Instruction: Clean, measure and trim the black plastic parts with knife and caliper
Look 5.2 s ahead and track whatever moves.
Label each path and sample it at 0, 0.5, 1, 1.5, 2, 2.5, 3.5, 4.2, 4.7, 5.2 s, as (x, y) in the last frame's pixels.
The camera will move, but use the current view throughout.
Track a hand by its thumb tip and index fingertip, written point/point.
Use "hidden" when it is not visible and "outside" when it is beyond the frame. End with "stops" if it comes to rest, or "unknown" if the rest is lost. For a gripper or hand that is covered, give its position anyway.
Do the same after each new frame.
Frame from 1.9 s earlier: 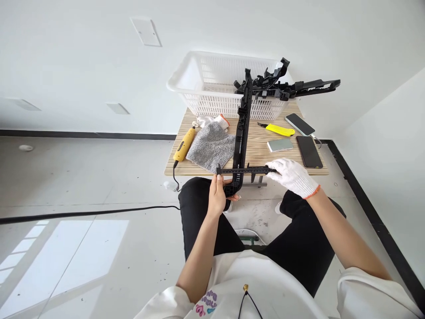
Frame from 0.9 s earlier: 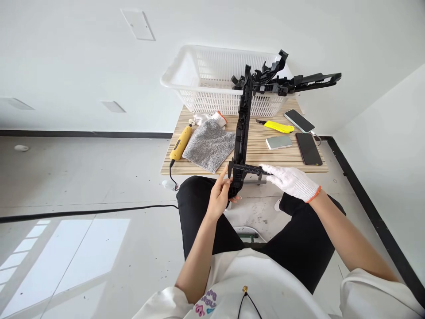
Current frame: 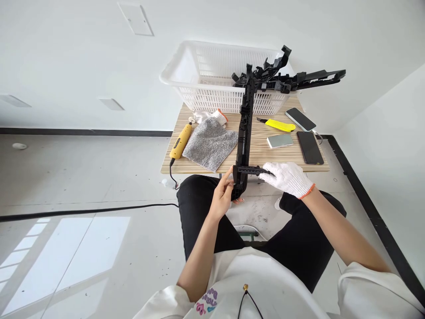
long black plastic part: (245, 132) (245, 132) (246, 132) (246, 132) (246, 132) (245, 132) (243, 149) (242, 140) (243, 133) (244, 138)
left hand: (233, 181)/(231, 167) (233, 182)/(230, 166) (234, 182)/(232, 166) (233, 182)/(230, 166) (233, 183)/(230, 166) (232, 182)/(229, 167) (237, 190)/(232, 178) (233, 192)/(234, 179) (236, 191)/(236, 180) (236, 188)/(231, 178)
right hand: (265, 175)/(261, 173) (257, 177)/(259, 164) (258, 175)/(262, 162) (256, 177)/(265, 168) (257, 176)/(266, 169) (257, 177)/(267, 169) (263, 177)/(271, 169) (260, 174)/(269, 167) (263, 168)/(263, 164) (257, 176)/(262, 170)

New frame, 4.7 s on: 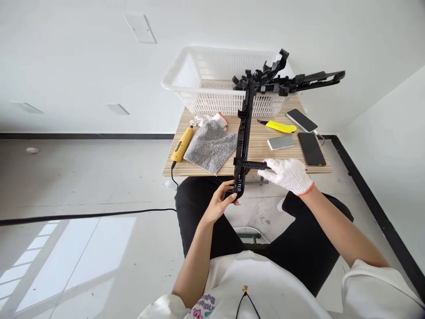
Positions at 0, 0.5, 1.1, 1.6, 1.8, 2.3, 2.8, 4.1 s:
long black plastic part: (244, 136) (244, 141) (242, 139) (242, 136) (242, 135) (242, 136) (242, 135) (232, 136)
black caliper: (262, 166) (261, 175) (254, 180) (254, 179) (254, 179) (253, 179) (253, 182) (254, 185)
left hand: (236, 193)/(236, 182) (237, 191)/(232, 181) (232, 183)/(235, 192) (230, 182)/(234, 192) (231, 182)/(234, 191) (230, 183)/(233, 192) (230, 184)/(233, 192) (228, 186)/(232, 190)
right hand: (264, 171)/(264, 167) (258, 179)/(263, 173) (293, 120)/(304, 115) (290, 122)/(299, 118) (290, 123)/(299, 119) (290, 124)/(298, 118) (284, 157)/(283, 149) unknown

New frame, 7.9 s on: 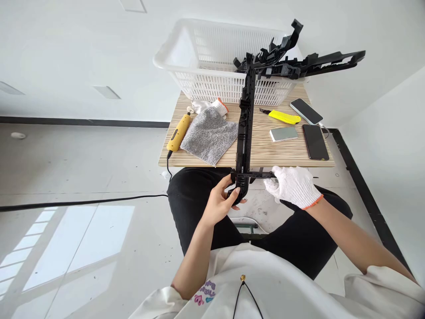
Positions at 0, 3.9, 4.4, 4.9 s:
black caliper: (267, 175) hidden (253, 163) (252, 160)

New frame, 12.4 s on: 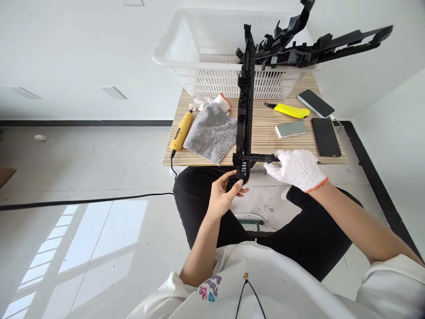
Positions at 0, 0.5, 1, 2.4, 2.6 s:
long black plastic part: (246, 110) (243, 115) (236, 124) (237, 133) (238, 133)
black caliper: (267, 159) (276, 137) (273, 123) (261, 105) (262, 105)
left hand: (244, 179)/(240, 172) (240, 177)/(236, 171) (235, 178)/(232, 170) (229, 181)/(228, 170) (229, 181)/(228, 170)
right hand: (267, 163)/(279, 161) (278, 145)/(288, 146) (270, 133)/(280, 140) (265, 108)/(275, 109) (262, 110)/(275, 109)

